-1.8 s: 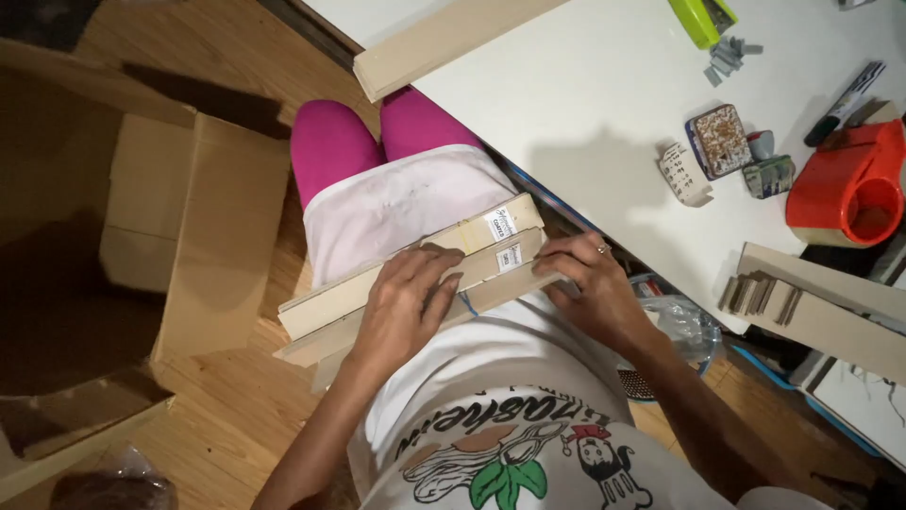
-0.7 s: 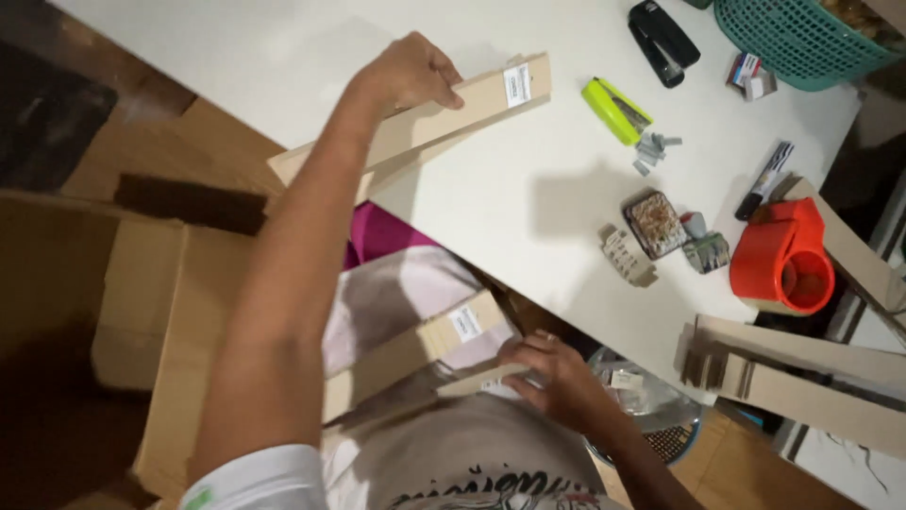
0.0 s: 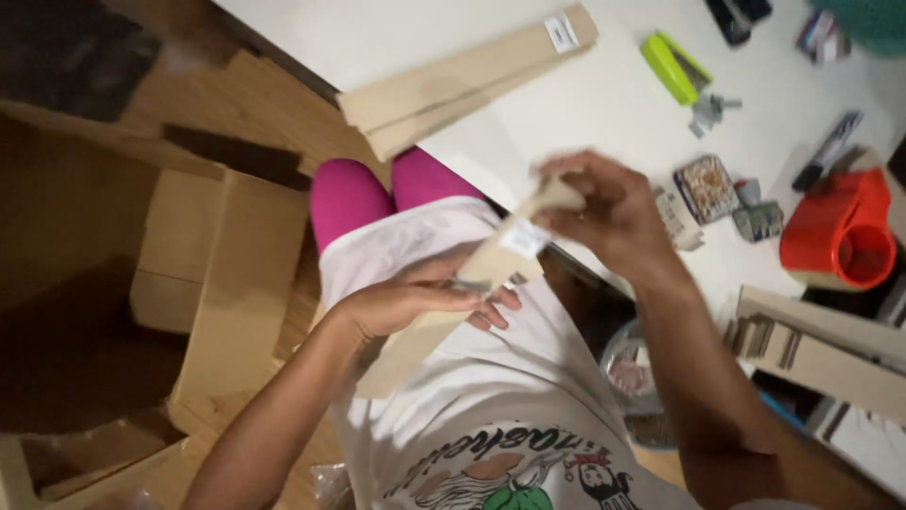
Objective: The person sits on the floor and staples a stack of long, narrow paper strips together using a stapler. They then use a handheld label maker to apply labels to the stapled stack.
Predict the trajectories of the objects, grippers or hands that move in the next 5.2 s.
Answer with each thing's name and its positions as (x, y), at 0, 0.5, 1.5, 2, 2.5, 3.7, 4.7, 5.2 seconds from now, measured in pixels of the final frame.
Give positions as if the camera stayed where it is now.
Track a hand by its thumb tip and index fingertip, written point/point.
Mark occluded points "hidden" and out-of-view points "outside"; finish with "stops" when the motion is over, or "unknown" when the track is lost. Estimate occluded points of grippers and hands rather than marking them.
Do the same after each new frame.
stack of labeled cardboard strips: (467, 74) (467, 74) (467, 74) (462, 80) (470, 106) (492, 98) (492, 117) (499, 119)
thin bundle of cardboard strips: (470, 288) (437, 279) (449, 69) hidden hidden hidden hidden hidden
blue rubber band: (471, 286) hidden hidden hidden (730, 306) stops
hinged ink pad: (706, 188) (706, 188) (706, 188) (706, 188) (706, 188) (706, 188) (706, 188) (731, 154)
left hand: (481, 298)/(508, 244) (456, 225)/(447, 201) (475, 48)/(461, 12) (524, 45)/(520, 23) (446, 112)/(416, 79) (407, 123)/(393, 56) (401, 153)/(366, 120) (595, 254)/(615, 219)
right hand: (535, 225)/(541, 171) (447, 248)/(448, 244) (746, 287)/(773, 263) (589, 62)/(602, 8) (569, 86)/(547, 42) (607, 106)/(617, 29) (798, 163)/(772, 152) (712, 179)/(757, 158)

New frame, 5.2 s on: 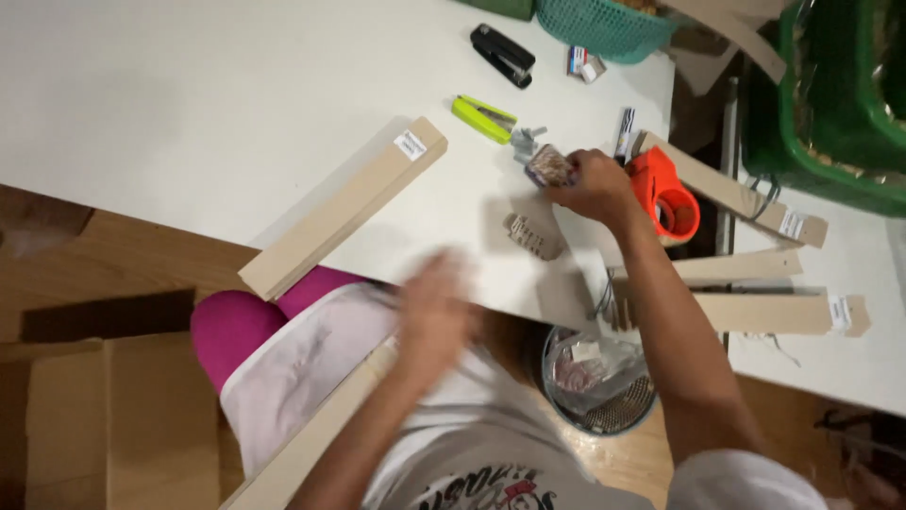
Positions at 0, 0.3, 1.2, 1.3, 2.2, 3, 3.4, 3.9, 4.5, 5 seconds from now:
hinged ink pad: (551, 169) (650, 198) (517, 231) stops
red-handled number stamp: hidden (682, 215) (590, 277) (582, 283) (465, 288) (373, 367) (375, 368) (387, 358) (387, 355) (388, 364)
small handwritten card: (532, 235) (552, 211) (587, 158) stops
left hand: (465, 296)/(464, 263) (573, 264)/(573, 219) (435, 281)/(439, 246) (465, 284)/(472, 251) (457, 315)/(445, 298) (373, 391)/(359, 365) (372, 400)/(359, 367) (389, 389)/(376, 357) (382, 387)/(377, 359) (398, 401)/(375, 371)
right hand: (541, 195)/(569, 166) (632, 238)/(655, 186) (531, 312)/(544, 282) (563, 295)/(560, 265) (466, 317)/(463, 281) (384, 398)/(390, 387) (388, 397)/(393, 390) (397, 392)/(393, 379) (398, 393)/(390, 377) (398, 397)/(397, 384)

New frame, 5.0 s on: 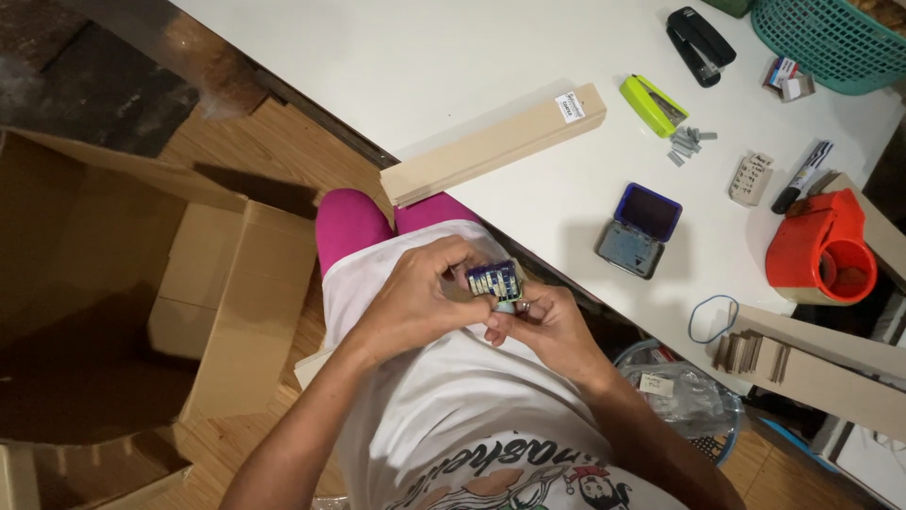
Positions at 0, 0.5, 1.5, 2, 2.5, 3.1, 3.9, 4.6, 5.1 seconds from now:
red-handled number stamp: (495, 283) (497, 286) (506, 298) (510, 300) (506, 301) (507, 304) (499, 302) (503, 302) (511, 307)
left hand: (500, 314)/(487, 281) (499, 311)/(487, 278) (505, 319)/(499, 281) (496, 318)/(503, 289) (502, 323)/(494, 290) (493, 318)/(502, 292) (494, 325)/(487, 288) (494, 320)/(494, 280) (491, 322)/(503, 291)

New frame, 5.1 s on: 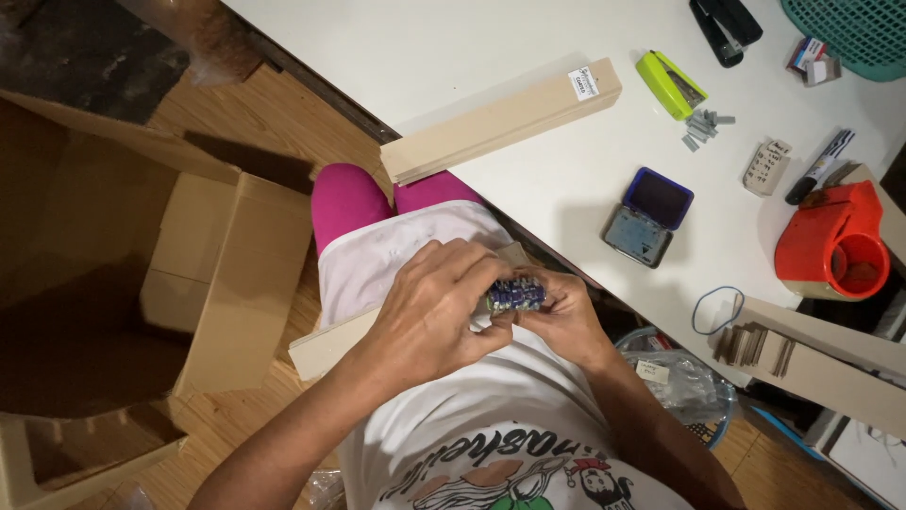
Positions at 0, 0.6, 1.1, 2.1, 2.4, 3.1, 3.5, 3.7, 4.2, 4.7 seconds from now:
stack of labeled cardboard strips: (500, 120) (500, 120) (500, 120) (500, 120) (500, 120) (500, 120) (500, 120) (500, 120) (497, 122) (528, 174)
red-handled number stamp: (517, 295) (520, 297) (522, 304) (519, 304) (520, 305) (518, 304) (516, 286) (556, 238) (688, 173) (707, 172)
left hand: (497, 311)/(511, 279) (502, 310)/(512, 281) (502, 314)/(514, 288) (498, 315)/(507, 290) (498, 315)/(507, 292) (497, 315)/(509, 292) (512, 302)/(511, 261) (522, 244)/(504, 168) (489, 150)/(492, 111) (528, 196)/(531, 154)
right hand: (498, 311)/(502, 297) (498, 309)/(505, 290) (499, 314)/(495, 285) (499, 315)/(498, 290) (496, 313)/(495, 289) (492, 318)/(495, 291) (503, 306)/(511, 265) (568, 254)/(579, 233) (680, 173)/(700, 153) (693, 183)/(720, 153)

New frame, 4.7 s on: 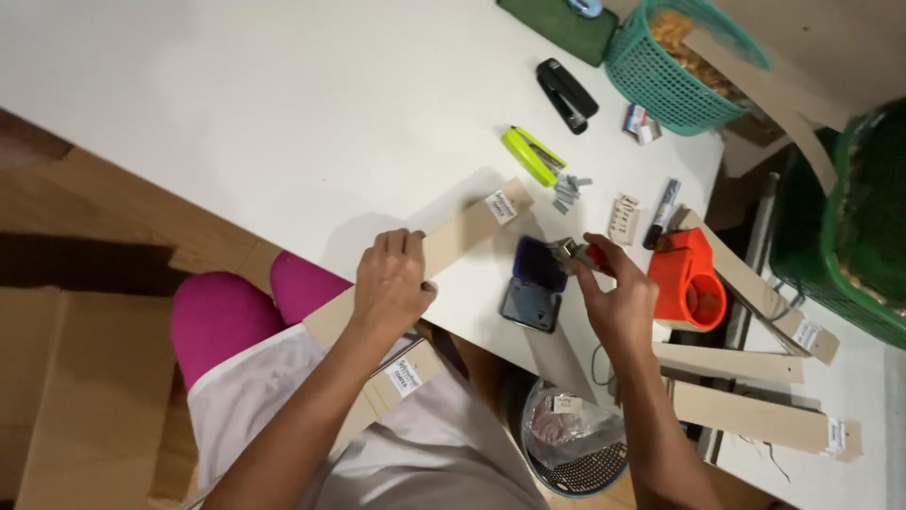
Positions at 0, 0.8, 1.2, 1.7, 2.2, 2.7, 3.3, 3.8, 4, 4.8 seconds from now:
red-handled number stamp: (582, 254) (509, 196) (495, 193) (557, 255) (546, 236) (522, 190) (553, 206) (523, 196) (501, 192) (539, 207)
single labeled cardboard strip: hidden hidden hidden hidden (395, 208) (366, 217) (366, 217) hidden hidden hidden
single labeled cardboard strip: hidden hidden hidden hidden hidden hidden (417, 262) (373, 215) (373, 215) hidden
left hand: (423, 284)/(418, 241) (435, 270)/(424, 232) (437, 269)/(423, 233) (438, 269)/(428, 235) (418, 219)/(402, 185) (440, 262)/(429, 232) (439, 267)/(428, 241) (418, 230)/(404, 193) (429, 248)/(417, 215) (421, 229)/(408, 182)
right hand: (572, 264)/(589, 236) (509, 202)/(519, 172) (492, 201)/(498, 171) (554, 265)/(562, 238) (542, 245)/(552, 222) (517, 199)/(530, 170) (540, 212)/(561, 185) (518, 203)/(532, 173) (497, 198)/(507, 169) (529, 216)/(547, 186)

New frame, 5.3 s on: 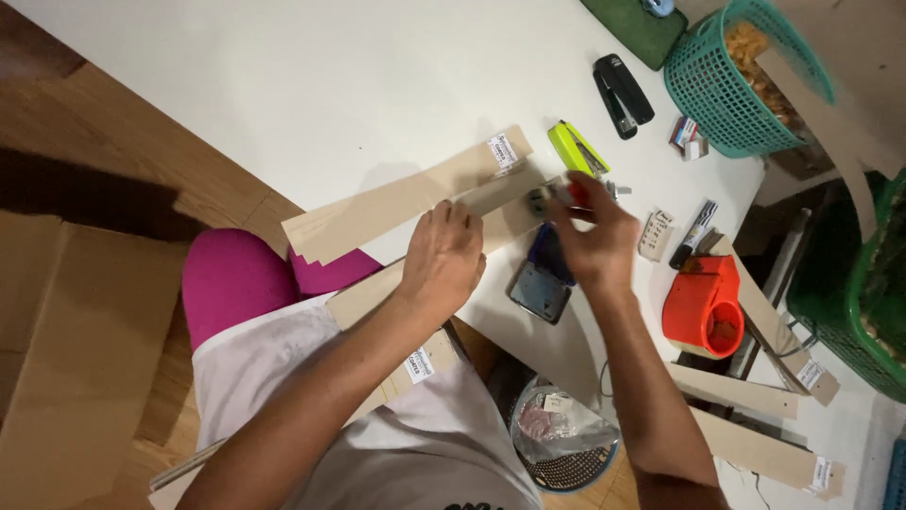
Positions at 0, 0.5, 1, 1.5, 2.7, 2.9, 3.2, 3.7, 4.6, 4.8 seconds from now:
red-handled number stamp: (558, 198) (592, 227) (562, 200) (582, 214) (546, 193) (561, 200) (577, 257) (544, 193) (549, 194) (553, 195)
single labeled cardboard strip: hidden (448, 210) (424, 201) hidden hidden hidden hidden hidden hidden hidden
single labeled cardboard strip: hidden hidden hidden hidden hidden (446, 250) (461, 244) (421, 193) hidden hidden
left hand: (472, 257)/(468, 232) (471, 227)/(466, 180) (475, 256)/(471, 231) (469, 220)/(461, 174) (475, 242)/(469, 222) (474, 251)/(469, 236) (485, 250)/(482, 220) (476, 245)/(468, 222) (470, 237)/(463, 209) (477, 254)/(472, 235)
right hand: (549, 205)/(569, 174) (581, 231)/(605, 203) (553, 199)/(572, 172) (572, 219)/(595, 189) (539, 197)/(557, 170) (552, 202)/(573, 171) (572, 263)/(588, 239) (538, 193)/(553, 166) (541, 196)/(561, 171) (543, 200)/(564, 172)

